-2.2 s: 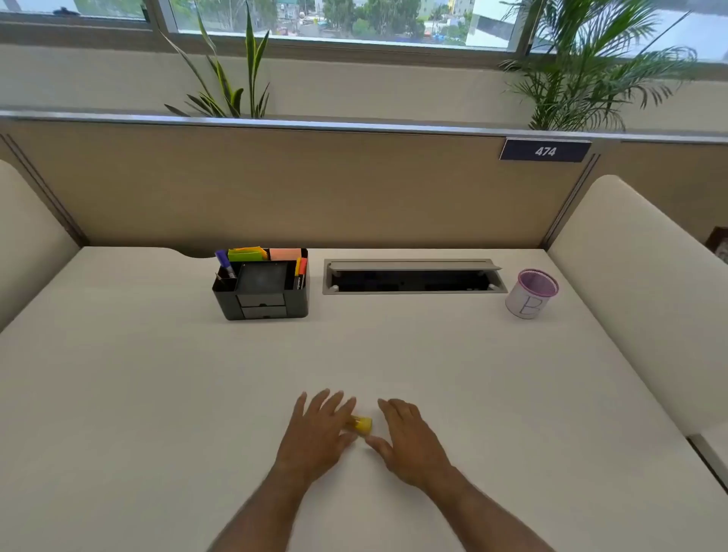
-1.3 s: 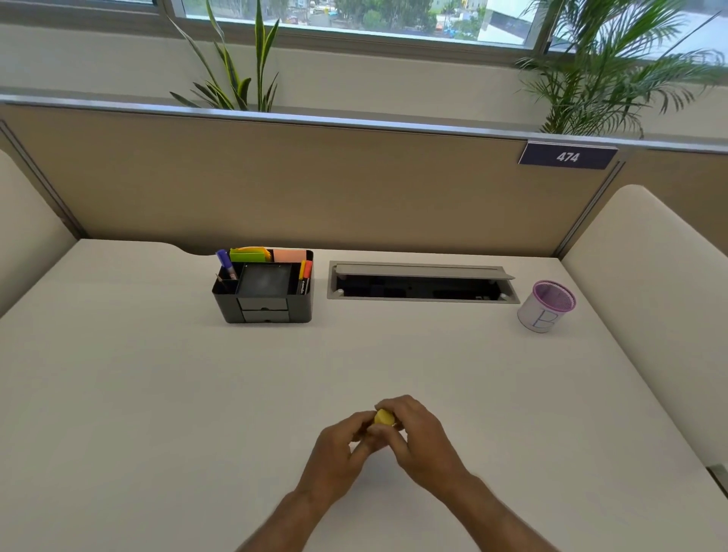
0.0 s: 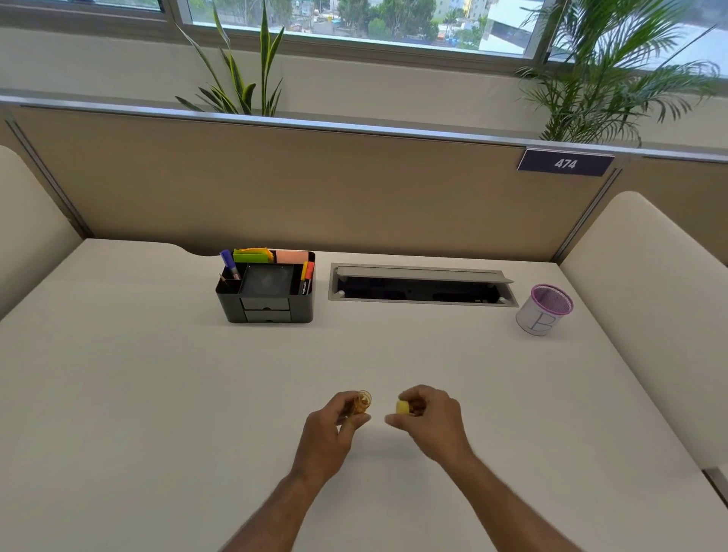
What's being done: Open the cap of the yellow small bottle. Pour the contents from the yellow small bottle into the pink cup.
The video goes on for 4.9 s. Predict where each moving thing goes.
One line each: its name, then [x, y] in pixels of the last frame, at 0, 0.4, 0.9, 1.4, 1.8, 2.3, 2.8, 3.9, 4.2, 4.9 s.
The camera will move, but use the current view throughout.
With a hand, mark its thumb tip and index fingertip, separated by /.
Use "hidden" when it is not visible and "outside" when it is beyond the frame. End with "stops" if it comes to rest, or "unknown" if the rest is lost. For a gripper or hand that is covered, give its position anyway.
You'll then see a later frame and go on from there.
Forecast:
small translucent yellow bottle: [361, 403] [355, 409] [364, 406] [413, 374] [479, 344] [564, 295] [570, 292] [565, 288] [561, 294] [559, 293]
yellow bottle cap: [403, 407] [388, 435] [387, 440] [387, 440] [387, 440] hidden hidden hidden hidden hidden
left hand: [367, 415]/[367, 397] [363, 418]/[360, 404] [371, 415]/[369, 403] [418, 383]/[418, 369] [456, 369]/[437, 332] [486, 379]/[470, 339] stops
right hand: [384, 419]/[398, 402] [371, 455]/[392, 438] [369, 449]/[385, 417] [407, 393]/[410, 377] [469, 356]/[480, 346] [558, 300]/[568, 291] [566, 292]/[577, 281] [563, 291]/[588, 267] [561, 293]/[581, 272] [563, 290]/[575, 276]

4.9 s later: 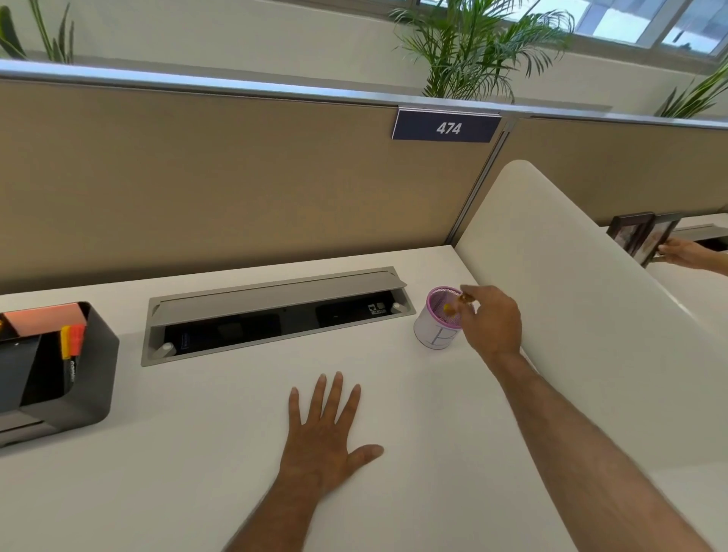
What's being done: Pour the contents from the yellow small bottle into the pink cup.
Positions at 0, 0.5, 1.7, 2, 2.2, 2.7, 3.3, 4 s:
small translucent yellow bottle: [457, 304] [462, 292] [457, 301] [458, 296] [458, 291] [462, 298] [450, 281] [456, 279]
left hand: [380, 445]/[356, 385] [380, 446]/[356, 383] [400, 403]/[372, 357] [458, 317]/[444, 290] [456, 300]/[459, 284] [475, 299]/[464, 291] [463, 289]/[451, 268] [437, 272]/[448, 261]
right hand: [462, 300]/[472, 279] [459, 298]/[484, 262] [459, 300]/[470, 286] [461, 292]/[469, 280] [457, 294]/[464, 279] [464, 308]/[492, 268] [460, 304]/[485, 279] [441, 297]/[448, 275]

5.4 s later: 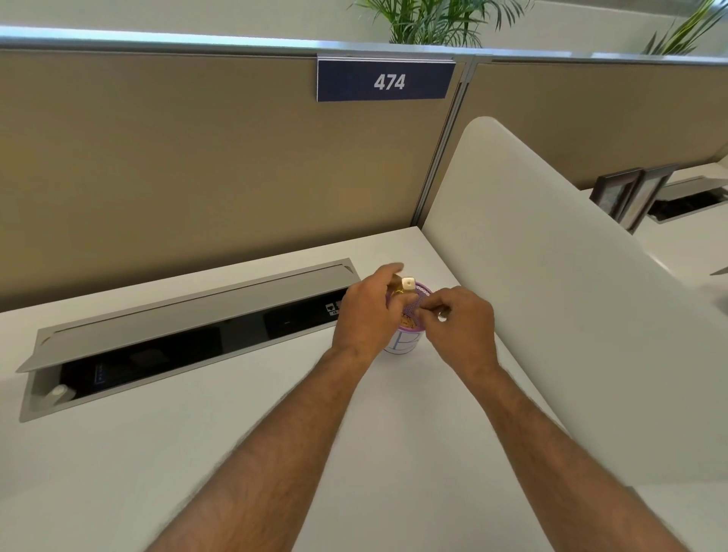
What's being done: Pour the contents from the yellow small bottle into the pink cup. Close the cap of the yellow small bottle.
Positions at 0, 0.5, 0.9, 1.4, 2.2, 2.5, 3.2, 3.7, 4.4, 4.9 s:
small translucent yellow bottle: [405, 287] [407, 286] [375, 336] [225, 531] outside outside outside outside outside outside
left hand: [408, 292]/[401, 268] [413, 290]/[405, 278] [349, 314]/[347, 308] outside/[219, 513] outside outside outside outside outside outside
right hand: [421, 307]/[422, 299] [421, 321]/[427, 279] [369, 357]/[380, 319] outside/[196, 520] outside outside outside outside outside outside

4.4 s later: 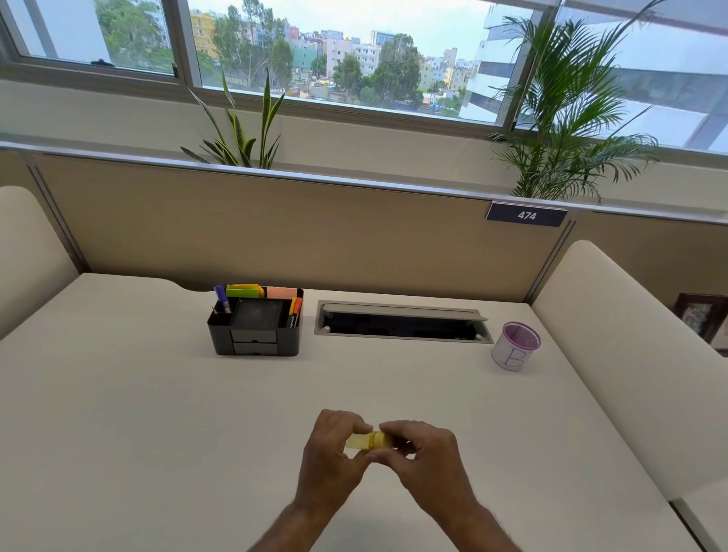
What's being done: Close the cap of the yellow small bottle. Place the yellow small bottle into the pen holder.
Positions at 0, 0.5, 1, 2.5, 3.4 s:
small translucent yellow bottle: [359, 442] [360, 439] [346, 425] [218, 312] hidden
yellow bottle cap: [380, 440] [378, 435] [362, 422] hidden hidden
left hand: [380, 453]/[368, 435] [381, 445]/[367, 433] [359, 440]/[347, 415] [267, 414]/[245, 392] [269, 414]/[247, 394]
right hand: [368, 454]/[377, 428] [367, 448]/[377, 425] [351, 430]/[358, 407] [219, 314]/[224, 313] [215, 319]/[221, 313]

